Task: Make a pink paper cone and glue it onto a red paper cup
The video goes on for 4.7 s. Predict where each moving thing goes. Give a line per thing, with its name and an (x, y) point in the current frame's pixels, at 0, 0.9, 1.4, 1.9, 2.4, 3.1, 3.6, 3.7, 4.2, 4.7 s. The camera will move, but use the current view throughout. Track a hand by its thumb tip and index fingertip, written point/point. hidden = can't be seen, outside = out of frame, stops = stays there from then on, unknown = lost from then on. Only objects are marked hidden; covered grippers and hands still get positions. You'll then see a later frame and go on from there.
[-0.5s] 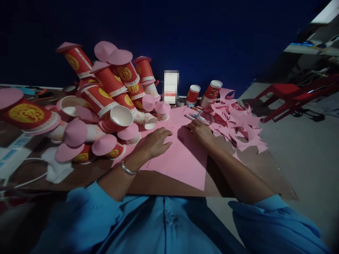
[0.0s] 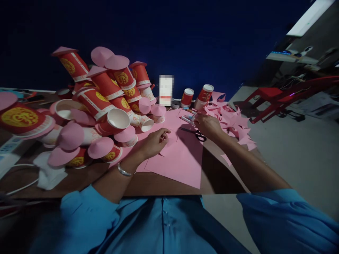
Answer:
white and blue glue stick: (191, 119) (177, 115) (173, 132) (171, 129) (167, 131) (170, 132) stops
left hand: (166, 139)/(170, 134) (166, 132)/(166, 128) (169, 132)/(168, 127) (167, 131)/(164, 128) (169, 134)/(169, 133) (170, 135)/(169, 131) (170, 132)/(167, 134) (169, 132)/(167, 132) (170, 135)/(169, 128) (171, 135)/(170, 131)
right hand: (195, 120)/(195, 122) (178, 114)/(177, 113) (171, 134)/(170, 131) (172, 134)/(172, 131) (177, 129)/(173, 131) (176, 131)/(176, 130) (175, 131)/(176, 128) (175, 132)/(176, 128) (176, 132)/(174, 133) (178, 130)/(173, 131)

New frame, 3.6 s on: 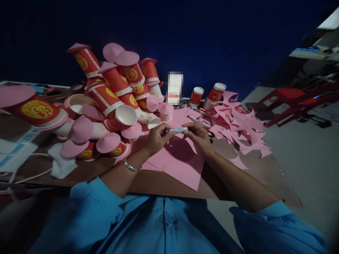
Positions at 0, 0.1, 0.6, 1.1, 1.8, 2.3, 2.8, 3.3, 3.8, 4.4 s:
left hand: (177, 131)/(173, 133) (176, 131)/(173, 131) (177, 134)/(176, 127) (178, 135)/(177, 131) (177, 133)/(175, 130) stops
right hand: (182, 131)/(183, 127) (182, 132)/(183, 127) (183, 132)/(180, 132) (185, 129)/(180, 130) (188, 125)/(187, 138) (189, 125)/(186, 135) (187, 127)/(185, 134) (188, 125)/(186, 135) (189, 125)/(185, 135) (187, 126)/(185, 131)

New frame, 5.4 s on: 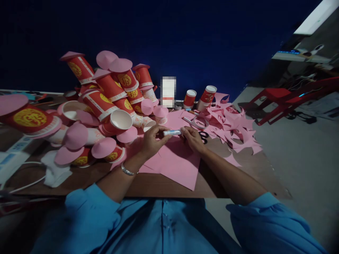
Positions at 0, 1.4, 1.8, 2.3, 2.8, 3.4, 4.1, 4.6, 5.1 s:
white and blue glue stick: (172, 133) (171, 132) (171, 132) (187, 125) (186, 124) (181, 138) (172, 146) (171, 146) (176, 142)
left hand: (170, 135)/(168, 132) (170, 134)/(168, 132) (169, 134)/(168, 131) (167, 132)/(168, 129) (165, 155)/(169, 149) (163, 159)/(163, 160) (161, 158)/(160, 162) (161, 159)/(157, 164) (162, 159)/(162, 160)
right hand: (181, 127)/(182, 137) (181, 128)/(180, 134) (178, 131)/(177, 129) (195, 116)/(190, 122) (191, 118)/(188, 119) (173, 138)/(179, 139) (168, 149)/(169, 148) (167, 148)/(169, 149) (171, 145)/(174, 145)

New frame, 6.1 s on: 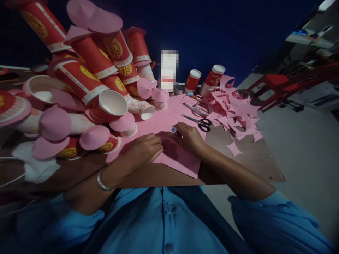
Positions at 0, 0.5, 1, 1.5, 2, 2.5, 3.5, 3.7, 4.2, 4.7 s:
white and blue glue stick: (174, 131) (183, 124) (173, 130) (174, 132) (178, 127) (189, 108) (180, 122) (180, 120) (178, 120) (176, 119)
left hand: (162, 148)/(159, 152) (162, 148)/(160, 152) (162, 148)/(159, 152) (161, 148)/(157, 153) (162, 148)/(162, 150) (161, 146)/(162, 142) (178, 125)/(177, 120) (176, 123)/(176, 121) (174, 122)/(172, 121) (173, 121)/(170, 121)
right hand: (169, 133)/(171, 133) (175, 128)/(178, 129) (169, 133)/(171, 133) (170, 134)/(172, 135) (174, 130)/(177, 131) (193, 106)/(192, 106) (190, 113)/(182, 119) (190, 114)/(183, 118) (189, 116)/(186, 117) (187, 119)/(185, 118)

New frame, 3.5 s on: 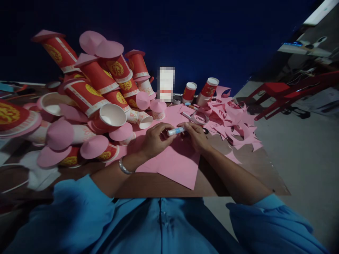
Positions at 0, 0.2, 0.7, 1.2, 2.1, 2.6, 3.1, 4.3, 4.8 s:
white and blue glue stick: (176, 131) (174, 131) (171, 133) (168, 132) (172, 132) (176, 130) (185, 123) stops
left hand: (174, 134)/(173, 130) (172, 133)/(172, 130) (170, 132)/(168, 131) (169, 131)/(166, 131) (169, 131)/(167, 131) (170, 130)/(167, 130) (162, 146)/(166, 137) (159, 151)/(165, 141) (159, 151)/(165, 143)
right hand: (184, 124)/(178, 129) (184, 124)/(179, 128) (183, 127)/(182, 127) (181, 129)/(181, 128) (181, 131)/(182, 126) (181, 129)/(182, 125) (190, 124)/(187, 122) (186, 127)/(181, 125) (184, 128)/(180, 126)

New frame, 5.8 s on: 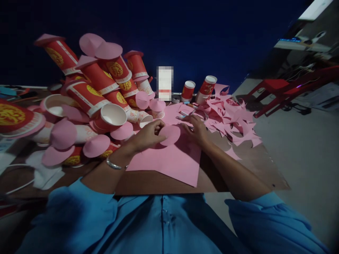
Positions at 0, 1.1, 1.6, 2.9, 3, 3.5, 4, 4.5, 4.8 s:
left hand: (167, 138)/(166, 132) (169, 131)/(165, 134) (170, 129)/(165, 135) (172, 129)/(163, 137) (172, 130)/(165, 135) (170, 132)/(171, 132) (172, 134)/(173, 134) (170, 133)/(170, 133) (169, 132)/(167, 132)
right hand: (182, 124)/(179, 123) (173, 132)/(180, 138) (172, 133)/(180, 139) (174, 132)/(178, 137) (176, 129)/(181, 133) (175, 133)/(178, 137) (173, 139)/(173, 139) (176, 130)/(180, 136) (181, 124)/(178, 132)

